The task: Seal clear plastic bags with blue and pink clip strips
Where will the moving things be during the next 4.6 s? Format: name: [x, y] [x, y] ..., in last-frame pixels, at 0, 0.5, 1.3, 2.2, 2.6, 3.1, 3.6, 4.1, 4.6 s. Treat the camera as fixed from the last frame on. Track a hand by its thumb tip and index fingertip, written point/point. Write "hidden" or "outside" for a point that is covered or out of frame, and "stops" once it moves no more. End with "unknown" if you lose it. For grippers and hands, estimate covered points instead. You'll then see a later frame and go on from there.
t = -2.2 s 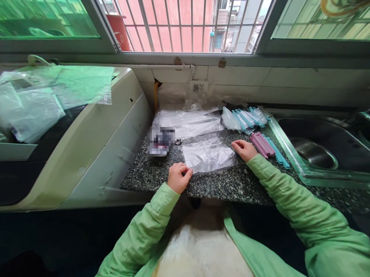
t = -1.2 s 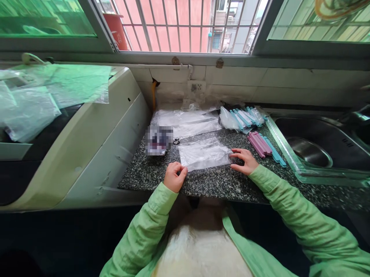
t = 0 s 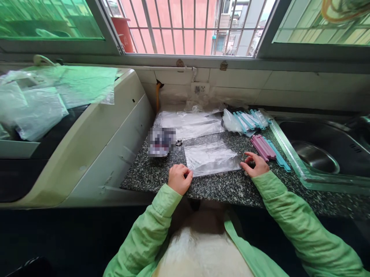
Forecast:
clear plastic bag: [211, 158] [208, 158] [209, 157] [214, 179] [209, 192] [214, 195] [214, 176] [214, 173] [215, 173]
left hand: [191, 171]/[190, 177] [192, 171]/[189, 174] [196, 175]/[196, 177] [194, 190]/[198, 187] [197, 224]/[198, 216] [194, 195]/[199, 194] [196, 180]/[195, 187] [200, 175]/[193, 183] [202, 180]/[202, 174]
right hand: [241, 162]/[242, 154] [226, 165]/[224, 159] [209, 175]/[207, 171] [229, 198]/[223, 198] [228, 186]/[222, 186] [233, 189]/[226, 187] unknown

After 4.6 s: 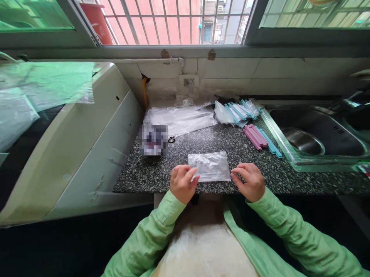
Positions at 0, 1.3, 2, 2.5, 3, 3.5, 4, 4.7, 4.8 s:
clear plastic bag: [209, 166] [208, 175] [214, 146] [212, 144] [211, 148] [208, 161] [207, 165] [201, 159] [201, 159]
left hand: [198, 174]/[196, 169] [205, 194]/[205, 183] [201, 142]/[199, 145] [201, 139]/[198, 145] [206, 150]/[199, 156] [208, 152]/[204, 159] [209, 153]/[204, 158] [205, 147]/[202, 152] [204, 146]/[200, 151]
right hand: [232, 173]/[230, 171] [229, 190]/[227, 190] [226, 127]/[225, 131] [223, 122]/[223, 126] [219, 125]/[220, 128] [211, 133]/[213, 137] [207, 137]/[208, 141] [207, 143]/[210, 145] [206, 144]/[210, 145]

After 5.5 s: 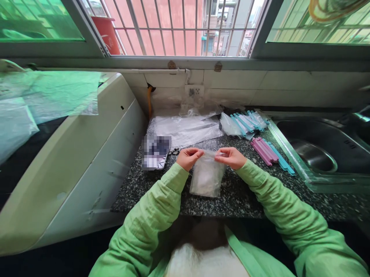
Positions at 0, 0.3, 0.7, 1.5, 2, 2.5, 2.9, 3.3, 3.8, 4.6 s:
clear plastic bag: [208, 174] [208, 170] [210, 171] [211, 174] [211, 175] [209, 170] [210, 169] [208, 164] [208, 163] [207, 162]
left hand: [207, 151]/[204, 155] [203, 149]/[200, 152] [203, 150]/[201, 154] [206, 152]/[203, 155] [207, 153]/[203, 156] [204, 150]/[201, 153] [204, 149]/[201, 153] [199, 147]/[198, 149] [197, 145]/[196, 148] [195, 144]/[195, 147]
right hand: [214, 159]/[216, 159] [217, 151]/[220, 154] [219, 150]/[220, 152] [219, 148]/[221, 152] [219, 149]/[220, 152] [215, 157]/[212, 153] [214, 155]/[217, 157] [213, 160]/[214, 160] [213, 160]/[215, 160] [213, 166]/[217, 166]

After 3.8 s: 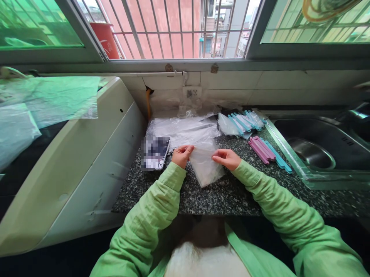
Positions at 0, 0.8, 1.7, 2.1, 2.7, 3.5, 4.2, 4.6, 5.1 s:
clear plastic bag: [206, 162] [205, 161] [203, 160] [208, 165] [207, 180] [208, 172] [207, 171] [208, 166] [205, 169]
left hand: [194, 146]/[194, 149] [193, 144]/[193, 147] [191, 143]/[191, 146] [196, 147]/[196, 151] [208, 156]/[203, 160] [208, 157]/[205, 158] [206, 155]/[204, 156] stops
right hand: [211, 159]/[213, 160] [211, 165]/[215, 166] [215, 174]/[218, 173] [218, 171]/[213, 166] [217, 159]/[218, 160] [220, 154]/[222, 155] [276, 149]/[275, 148] [282, 164]/[283, 159] [290, 163]/[290, 163]

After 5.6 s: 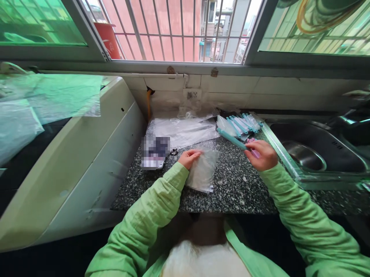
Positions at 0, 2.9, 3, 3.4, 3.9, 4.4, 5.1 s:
clear plastic bag: [202, 170] [203, 177] [203, 177] [203, 177] [203, 176] [203, 175] [203, 173]
blue clip strip: [234, 140] [205, 154] [205, 153] [205, 153] [205, 152] [205, 151] [211, 149]
left hand: [203, 153]/[203, 153] [193, 144]/[197, 154] unknown
right hand: [246, 150]/[244, 147] [211, 160]/[213, 159] [211, 160]/[213, 159] [212, 161]/[212, 159] [212, 160]/[213, 158] [214, 158]/[215, 156] [219, 156]/[219, 153]

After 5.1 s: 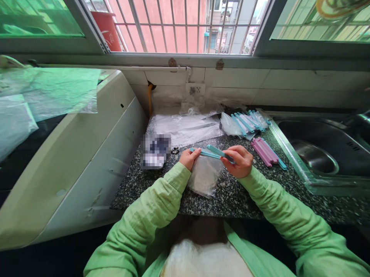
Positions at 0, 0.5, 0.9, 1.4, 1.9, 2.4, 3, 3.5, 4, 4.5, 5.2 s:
clear plastic bag: [205, 174] [204, 173] [204, 171] [202, 171] [202, 170] [201, 169] [200, 169] [201, 170] [202, 167] [205, 168] [202, 166]
blue clip strip: [213, 152] [217, 154] [221, 154] [226, 154] [226, 153] [226, 152] [226, 152] [227, 154] [229, 154] [234, 147] [227, 154]
left hand: [203, 149]/[199, 154] [201, 146]/[196, 153] [200, 146]/[195, 152] [197, 145]/[193, 150] [196, 144]/[192, 149] [194, 143]/[190, 148] [193, 143]/[189, 148] [195, 144]/[191, 149] [198, 146]/[194, 150] [200, 151]/[196, 151] [198, 148]/[192, 137]
right hand: [222, 157]/[222, 154] [228, 154]/[228, 151] [232, 154]/[233, 151] [237, 153]/[237, 148] [239, 152]/[239, 148] [244, 151]/[242, 149] [243, 151]/[241, 150] [224, 157]/[225, 152] [224, 155]/[225, 154] [229, 148]/[231, 147] [223, 156]/[224, 155]

